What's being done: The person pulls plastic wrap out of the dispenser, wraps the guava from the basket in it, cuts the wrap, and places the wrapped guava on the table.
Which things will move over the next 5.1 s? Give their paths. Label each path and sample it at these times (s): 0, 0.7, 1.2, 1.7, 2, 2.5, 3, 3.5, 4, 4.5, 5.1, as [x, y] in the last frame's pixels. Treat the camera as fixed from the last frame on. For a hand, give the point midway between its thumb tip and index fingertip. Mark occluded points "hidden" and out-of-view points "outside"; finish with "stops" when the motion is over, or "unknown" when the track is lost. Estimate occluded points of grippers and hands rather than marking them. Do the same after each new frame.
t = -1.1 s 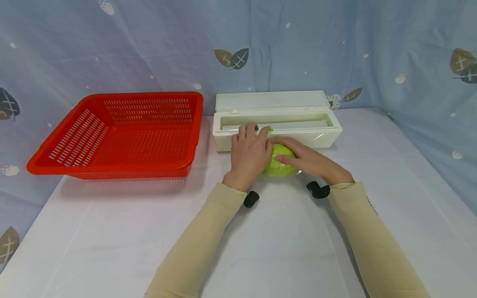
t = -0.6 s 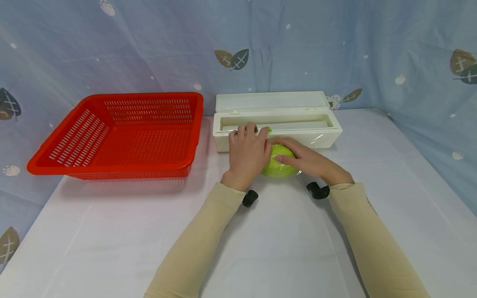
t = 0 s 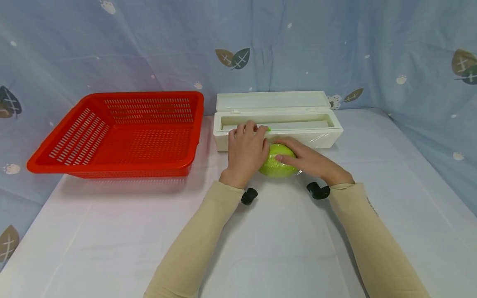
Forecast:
green cutter slider: [267, 129] [264, 129] [262, 129] [260, 130] [260, 129] [258, 130] [256, 129] hidden hidden hidden [251, 130]
left hand: [265, 133] [262, 133] [264, 135] [264, 135] [265, 136] [264, 135] [262, 133] [260, 133] [261, 128] [258, 128] [253, 129]

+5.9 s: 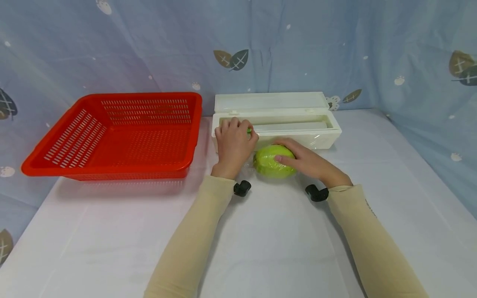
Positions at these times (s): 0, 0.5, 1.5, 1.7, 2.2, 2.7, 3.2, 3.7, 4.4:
green cutter slider: [249, 130] [248, 130] [244, 131] [243, 131] [240, 130] [236, 130] [234, 131] stops
left hand: [249, 130] [248, 131] [244, 131] [243, 130] [240, 127] [236, 126] stops

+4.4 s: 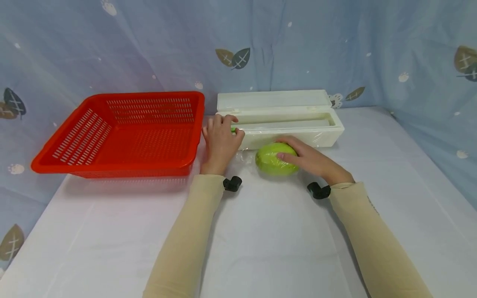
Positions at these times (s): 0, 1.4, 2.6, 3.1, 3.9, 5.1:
green cutter slider: [233, 129] [228, 129] [225, 129] stops
left hand: [235, 125] [230, 124] [223, 119] [222, 118] [267, 132] [282, 154]
right hand: [275, 147] [276, 147] [276, 147] [276, 147] [275, 147] [282, 141]

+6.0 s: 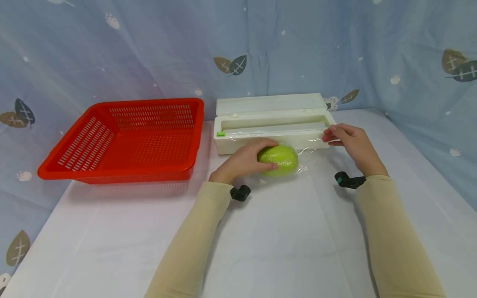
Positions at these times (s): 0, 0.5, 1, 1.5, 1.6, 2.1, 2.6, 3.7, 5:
clear plastic wrap sheet: [293, 154] [292, 156] [290, 158] [284, 157] [284, 157] [277, 156] [271, 156] [265, 156] [276, 154]
right hand: [328, 131] [327, 146] [317, 145] [305, 143] [299, 143] [285, 152] [275, 161] [268, 164] [283, 143]

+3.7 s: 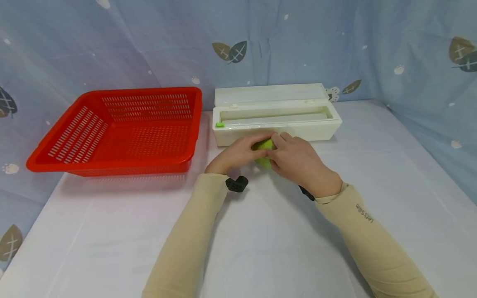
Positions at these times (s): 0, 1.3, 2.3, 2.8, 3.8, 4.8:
clear plastic wrap sheet: [267, 149] [279, 147] [277, 148] [274, 148] [268, 150] [270, 148]
left hand: [274, 143] [273, 142] [274, 144] [268, 138] [240, 151] [254, 136]
right hand: [270, 157] [286, 135] [275, 144] stops

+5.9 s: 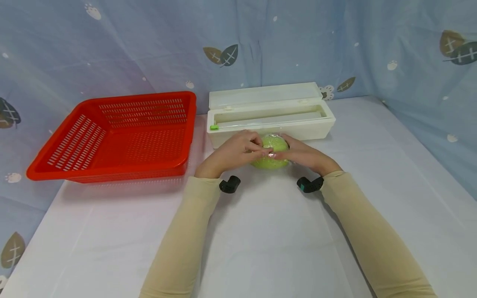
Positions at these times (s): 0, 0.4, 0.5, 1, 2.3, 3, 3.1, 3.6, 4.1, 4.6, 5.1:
left hand: [264, 156] [263, 150] [264, 151] [263, 149] [265, 132] [268, 133] [268, 134] [269, 143] [267, 148] [265, 151] [263, 148]
right hand: [268, 145] [272, 139] [272, 138] [268, 145] [263, 148] [263, 148] [264, 148] [264, 146] [263, 141] [259, 146] [260, 143]

